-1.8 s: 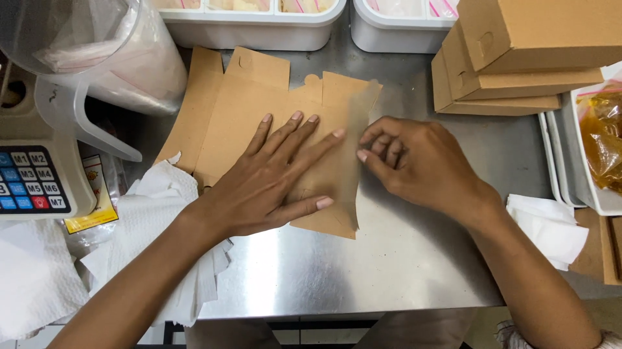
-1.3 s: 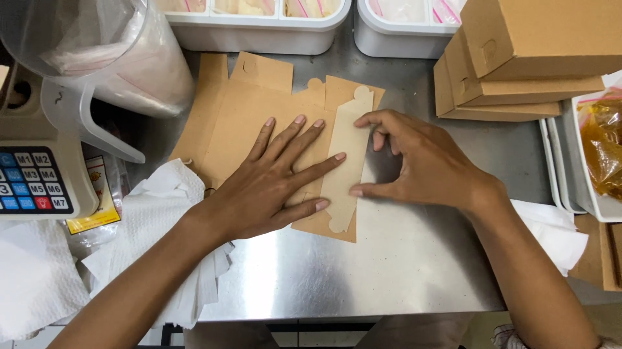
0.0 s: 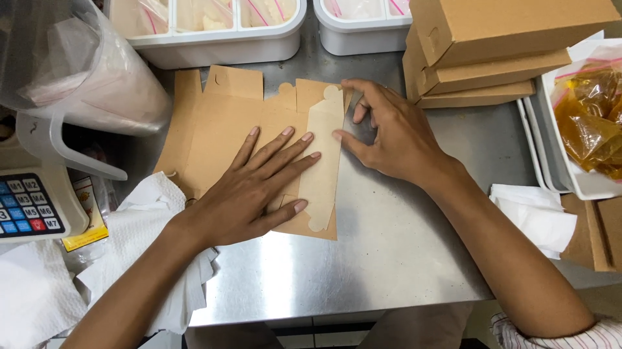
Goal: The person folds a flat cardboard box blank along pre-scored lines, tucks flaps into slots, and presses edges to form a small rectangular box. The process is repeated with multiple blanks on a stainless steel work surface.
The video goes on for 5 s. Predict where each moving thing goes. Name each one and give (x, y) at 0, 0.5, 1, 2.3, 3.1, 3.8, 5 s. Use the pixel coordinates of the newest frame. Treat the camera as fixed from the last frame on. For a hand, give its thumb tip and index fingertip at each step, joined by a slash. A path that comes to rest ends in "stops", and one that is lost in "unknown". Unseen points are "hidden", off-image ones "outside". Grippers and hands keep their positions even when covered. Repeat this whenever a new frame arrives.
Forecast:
right hand: (338, 137)/(342, 88) (327, 204)/(327, 91) (324, 191)/(327, 91) (327, 202)/(326, 92) (343, 122)/(342, 84) (328, 181)/(333, 87) (348, 118)/(344, 89)

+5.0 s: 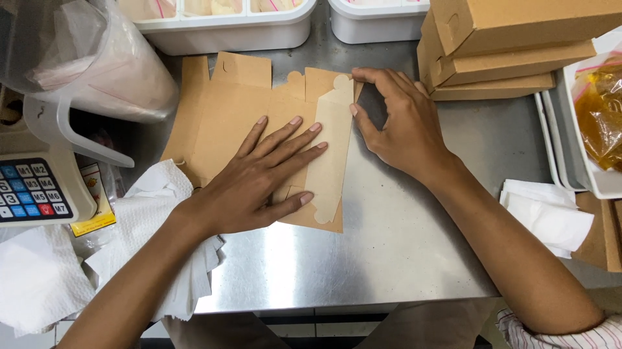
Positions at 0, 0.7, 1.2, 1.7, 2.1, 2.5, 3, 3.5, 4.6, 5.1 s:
brown cardboard box blank: (263, 139) (261, 139) (264, 140) (286, 116) (264, 80) (260, 135) (262, 135) (264, 137) stops
left hand: (311, 197)/(329, 146) (310, 196)/(300, 114) (298, 175)/(278, 98) (58, 215)/(14, 185) (263, 180)/(263, 153) (308, 189)/(319, 144) (311, 202)/(316, 159) (314, 200)/(337, 164) (309, 207)/(340, 192) (302, 202)/(311, 189)
right hand: (358, 108)/(355, 77) (356, 180)/(314, 110) (343, 185)/(328, 173) (392, 128)/(396, 93) (365, 112)/(381, 63) (361, 148)/(364, 117) (344, 200)/(337, 196) (359, 199)/(347, 125) (360, 204)/(324, 133) (353, 191)/(325, 134)

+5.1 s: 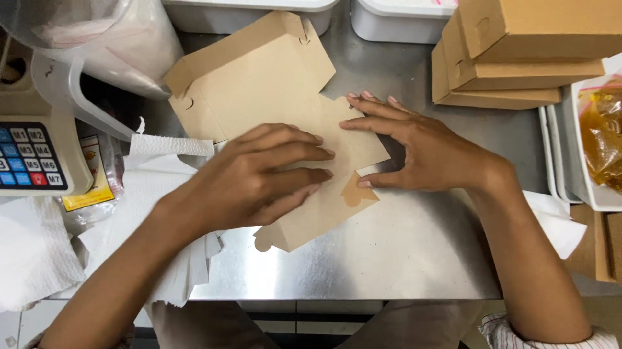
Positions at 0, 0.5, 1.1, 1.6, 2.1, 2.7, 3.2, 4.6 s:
left hand: (316, 192)/(326, 180) (257, 158)/(259, 128) (347, 179)/(342, 115) (349, 180)/(344, 117) stops
right hand: (362, 187)/(339, 128) (359, 178)/(340, 126) (365, 191)/(339, 122) (368, 193)/(340, 123) (357, 175)/(340, 126) (368, 201)/(340, 123) (360, 178)/(340, 126) (356, 176)/(341, 126)

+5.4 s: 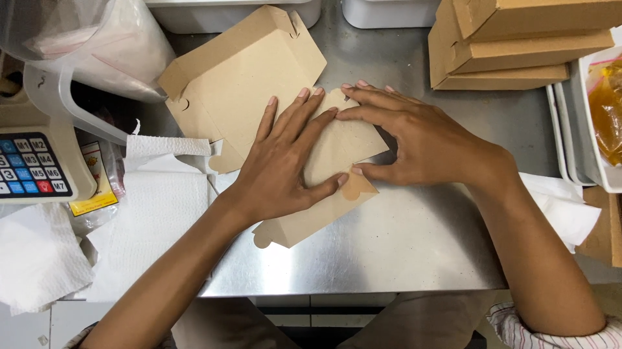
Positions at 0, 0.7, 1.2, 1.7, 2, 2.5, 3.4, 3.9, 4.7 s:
brown cardboard box blank: (274, 122) (272, 125) (269, 129) (287, 121) (291, 121) stops
left hand: (348, 178)/(337, 111) (332, 159)/(335, 110) (319, 141)/(327, 113) (322, 208)/(341, 129) (338, 216)/(344, 130) (350, 203)/(339, 130) (366, 218)/(342, 136) (340, 195)/(338, 148) (347, 204)/(342, 145)
right hand: (358, 173)/(336, 117) (339, 168)/(334, 126) (268, 241)/(277, 225) (356, 216)/(371, 216) (366, 206)/(381, 214) (379, 195)/(380, 202) (382, 197)/(384, 204) (383, 195)/(381, 201) (378, 194)/(376, 200)

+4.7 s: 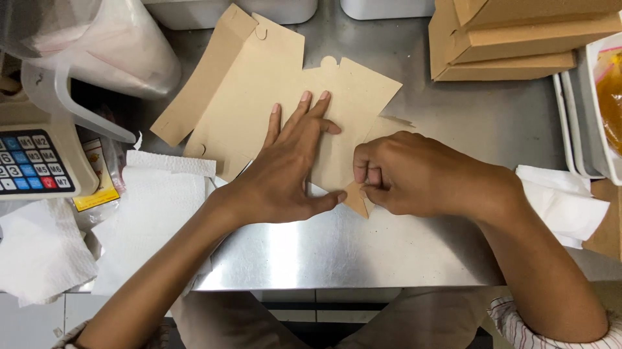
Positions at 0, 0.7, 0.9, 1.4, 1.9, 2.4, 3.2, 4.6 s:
large stack of white paper napkins: (157, 220) (157, 220) (157, 220) (140, 215) (142, 207) stops
left hand: (345, 199)/(340, 140) (352, 194)/(344, 134) (349, 195)/(341, 138) (349, 197)/(345, 138) (343, 195)/(329, 128) (353, 212)/(328, 120) (336, 195)/(329, 123) (351, 209)/(328, 121)
right hand: (377, 189)/(374, 195) (319, 243)/(296, 267) (245, 333)/(200, 318) (204, 325)/(183, 289) (333, 171)/(301, 163) (346, 206)/(319, 128) (357, 188)/(312, 137) (355, 192)/(312, 135)

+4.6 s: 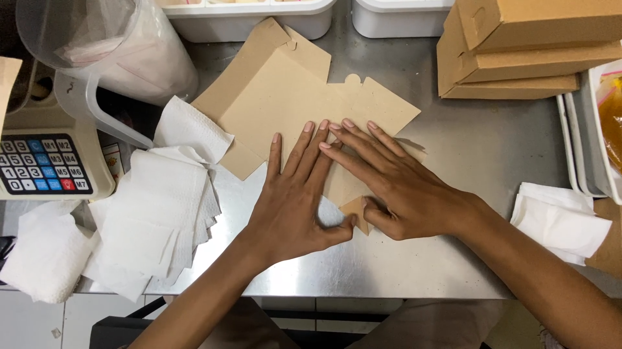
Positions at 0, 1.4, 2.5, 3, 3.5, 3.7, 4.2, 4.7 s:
left hand: (358, 219)/(338, 133) (360, 221)/(338, 133) (372, 231)/(339, 134) (359, 233)/(352, 220) (330, 202)/(310, 212) (318, 204)/(307, 214) (330, 193)/(304, 204) (346, 199)/(369, 180)
right hand: (362, 203)/(324, 147) (358, 201)/(325, 145) (361, 198)/(327, 148) (414, 151)/(376, 140) (417, 145)/(384, 121) (413, 139)/(392, 112) (397, 129)/(403, 127) (392, 137)/(398, 136)

